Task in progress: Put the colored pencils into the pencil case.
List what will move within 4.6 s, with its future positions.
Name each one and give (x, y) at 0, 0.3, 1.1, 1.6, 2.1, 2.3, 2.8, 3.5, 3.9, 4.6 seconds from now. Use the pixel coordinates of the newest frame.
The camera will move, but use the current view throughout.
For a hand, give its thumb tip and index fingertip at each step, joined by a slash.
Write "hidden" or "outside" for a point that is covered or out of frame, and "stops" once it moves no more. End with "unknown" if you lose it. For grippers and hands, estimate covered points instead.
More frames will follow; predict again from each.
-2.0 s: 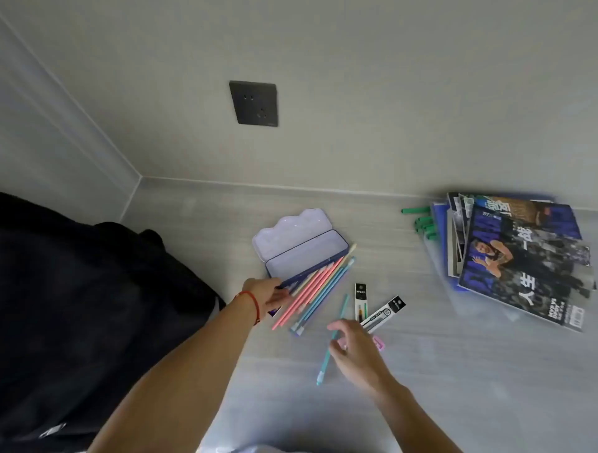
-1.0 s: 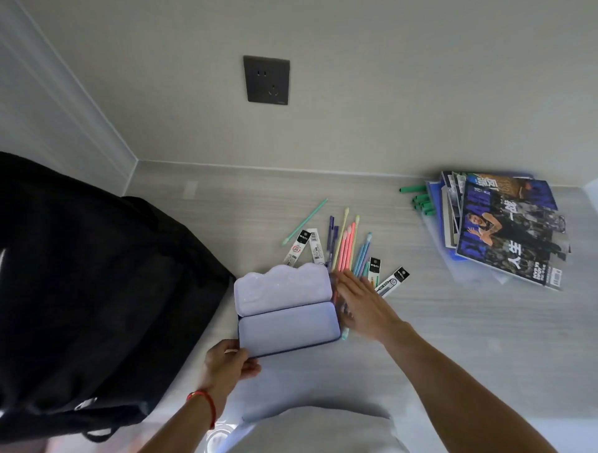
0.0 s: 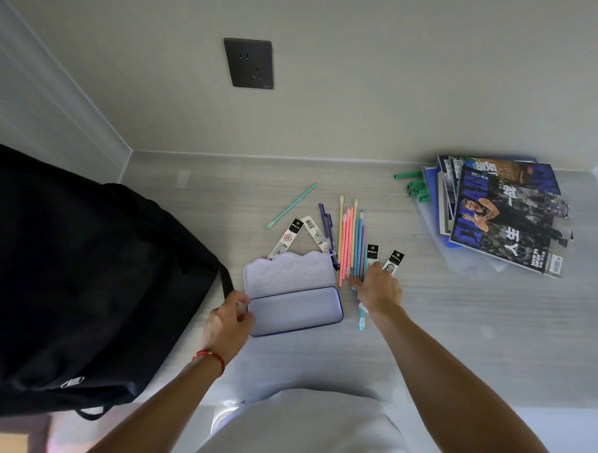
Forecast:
blue and purple pencils: (360, 248) (360, 250) (278, 307) (292, 313) (295, 324) stops
teal pencil: (363, 301) (363, 301) (363, 301) (363, 301) (363, 301) (363, 301) (363, 301) (338, 289) (275, 302) (288, 289)
left hand: (246, 314)/(250, 308) (252, 312)/(262, 301) (251, 290)/(256, 289) (260, 315)/(263, 315) (268, 321)/(267, 325) (267, 319)/(268, 322) (259, 323)/(268, 321) (277, 311)/(282, 313) (252, 292)/(254, 293) (293, 294)/(294, 295)
right hand: (350, 275)/(369, 277) (352, 278)/(363, 282) (312, 319)/(316, 317) (329, 307)/(331, 307) (321, 317)/(323, 310) (329, 312)/(326, 310) (332, 308)/(332, 307) (338, 289)/(341, 298) (305, 309)/(304, 309) (344, 282)/(340, 284)

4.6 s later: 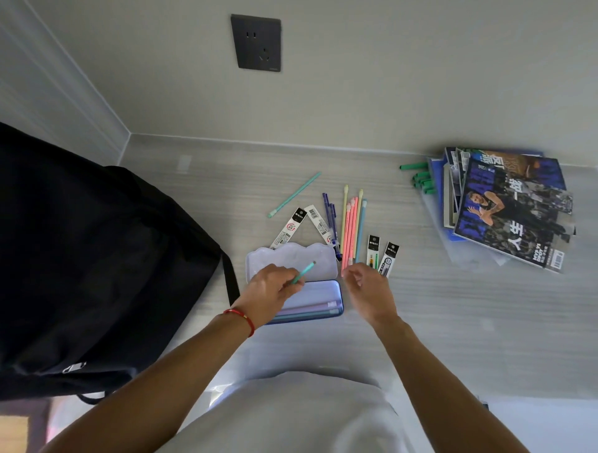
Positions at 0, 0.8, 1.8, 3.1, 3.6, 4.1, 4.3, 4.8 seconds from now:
teal pencil: (296, 277) (306, 304) (300, 307) stops
light blue pencil: (361, 233) (362, 233) (297, 300) stops
yellow pencil: (358, 224) (358, 224) (358, 224) (360, 228) (363, 238) (267, 258) (304, 267) (307, 291)
pink pencil: (354, 233) (354, 233) (354, 233) (356, 234) (375, 247) (310, 269) (302, 299) (310, 296)
left hand: (298, 282)/(299, 284) (276, 306)/(286, 303) (251, 313)/(268, 295) (266, 312)/(281, 296) (274, 295)/(286, 286) (273, 267)/(285, 276) (283, 277)/(288, 276) (289, 295)/(290, 297)
right hand: (348, 272)/(344, 274) (351, 258)/(362, 269) (332, 296)/(335, 298) (355, 266)/(359, 267) (359, 272)/(361, 277) (320, 306)/(315, 310) (320, 311)/(321, 319) (329, 287)/(327, 282)

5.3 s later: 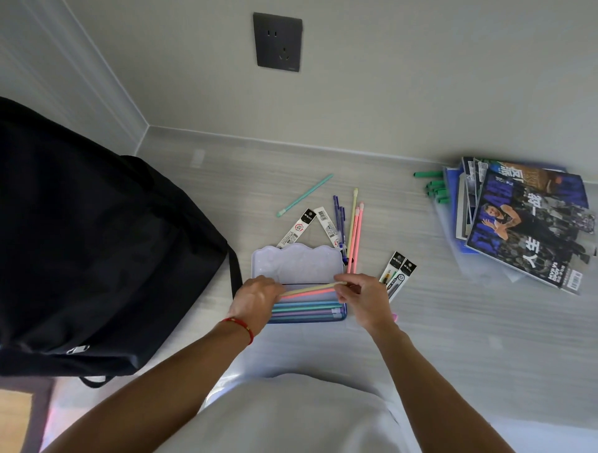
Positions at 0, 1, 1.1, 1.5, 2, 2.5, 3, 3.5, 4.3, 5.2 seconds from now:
pink pencil: (358, 238) (358, 238) (358, 238) (359, 235) (364, 241) (374, 247) (311, 263) (305, 289) (299, 290) (299, 290)
pink pencil: (353, 243) (353, 243) (353, 243) (354, 240) (360, 247) (364, 257) (350, 252) (350, 252) (362, 241) (278, 286)
left hand: (275, 298)/(283, 294) (273, 304)/(279, 294) (273, 304)/(280, 295) (260, 288)/(270, 285) (246, 291)/(260, 279) (259, 292)/(274, 281) (281, 269)/(278, 245) (269, 294)/(271, 292) (273, 301)/(273, 286) (246, 279)/(254, 266)
right hand: (339, 287)/(336, 279) (337, 296)/(338, 292) (342, 288)/(343, 286) (351, 266)/(362, 270) (355, 277)/(362, 279) (370, 275)/(366, 288) (344, 298)/(345, 304) (338, 290)/(339, 292) (355, 270)/(358, 285) (305, 306)/(305, 304)

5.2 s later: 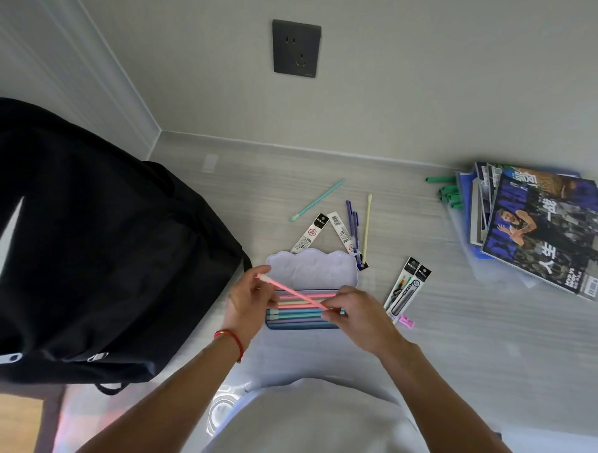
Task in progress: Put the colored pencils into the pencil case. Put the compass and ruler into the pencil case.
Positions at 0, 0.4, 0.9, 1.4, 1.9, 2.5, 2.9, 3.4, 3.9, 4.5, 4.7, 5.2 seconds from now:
pink pencil: (294, 292) (308, 309) (309, 323) (316, 324) stops
yellow pencil: (367, 228) (367, 228) (367, 228) (368, 228) (372, 219) (310, 316) (320, 311) (306, 279) (310, 298) (319, 319) stops
left hand: (262, 284)/(270, 271) (273, 310)/(277, 307) (270, 321)/(276, 325) (268, 310)/(275, 311) (262, 291)/(270, 293) (266, 308)/(275, 300) (280, 303)/(282, 304) (306, 281)/(310, 285) (277, 275)/(280, 283) (274, 309)/(273, 313) (267, 293)/(274, 295) (241, 328)/(255, 313)
right hand: (323, 312)/(322, 310) (334, 312)/(333, 306) (344, 321)/(340, 319) (370, 259)/(375, 261) (380, 259)/(383, 263) (354, 314)/(355, 316) (361, 313)/(364, 313) (338, 313)/(339, 316) (346, 317)/(351, 316) (350, 303)/(352, 306) (336, 248)/(334, 245) (310, 214)/(301, 208)

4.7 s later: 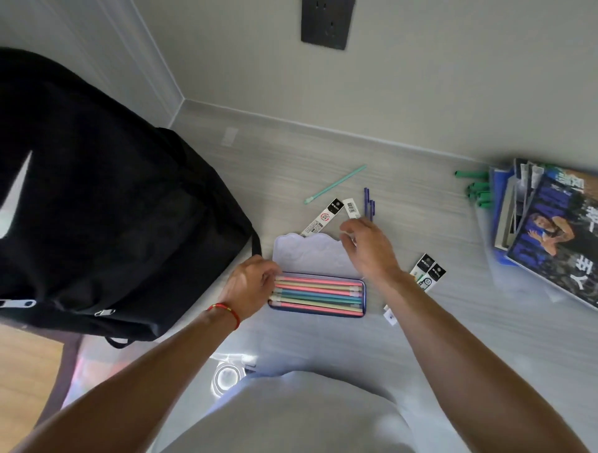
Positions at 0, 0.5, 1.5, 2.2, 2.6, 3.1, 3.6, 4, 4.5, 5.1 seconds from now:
teal pencil: (335, 184) (343, 190) (332, 285) (329, 298) (329, 298) (329, 298) hidden hidden hidden hidden
dark purple pens: (369, 209) (369, 209) (369, 209) (369, 209) (376, 216) (387, 214) (318, 295) (297, 300) (301, 281) (319, 285)
left hand: (271, 273)/(277, 276) (242, 304)/(257, 291) (303, 284)/(306, 273) (290, 295)/(294, 294) (281, 297)/(291, 288) (284, 280)/(299, 276) (303, 273)/(304, 285) (278, 281)/(281, 292) (274, 276)/(278, 279) (283, 281)/(288, 276)
right hand: (346, 236)/(344, 233) (323, 198)/(315, 191) (360, 294)/(362, 294) (369, 270)/(370, 271) (367, 224)/(380, 229) (388, 231)/(390, 230) (332, 298)/(339, 296) (320, 306)/(326, 304) (327, 282)/(327, 285) (366, 280)/(369, 279)

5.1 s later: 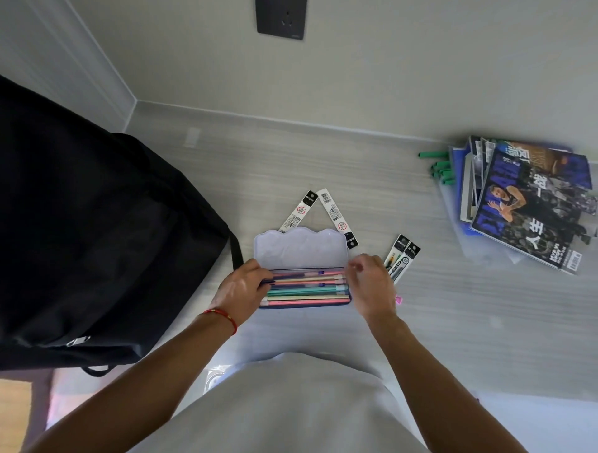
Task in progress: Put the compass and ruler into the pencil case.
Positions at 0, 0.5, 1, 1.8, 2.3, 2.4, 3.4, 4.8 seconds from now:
pair of black-and-white stationery packets: (397, 262) (390, 256) (345, 202) (351, 201) (357, 200) (343, 219) (295, 281) (304, 284)
white refill packet with barcode: (337, 219) (337, 219) (336, 216) (349, 206) (352, 206) (340, 224) (294, 283) hidden
white refill packet with black top: (300, 211) (300, 211) (300, 211) (308, 211) (329, 194) (319, 212) (290, 286) hidden
left hand: (268, 279)/(272, 274) (271, 277)/(277, 273) (276, 242)/(282, 236) (299, 218)/(293, 202) (330, 192)/(326, 188) (322, 213)/(318, 210) (283, 292)/(272, 280) (275, 294)/(272, 277)
right hand: (349, 267)/(351, 266) (385, 274)/(395, 262) (355, 222)/(354, 205) (357, 220)/(359, 216) (355, 217)/(350, 200) (344, 230)/(338, 217) (315, 281)/(292, 274) (334, 291)/(335, 277)

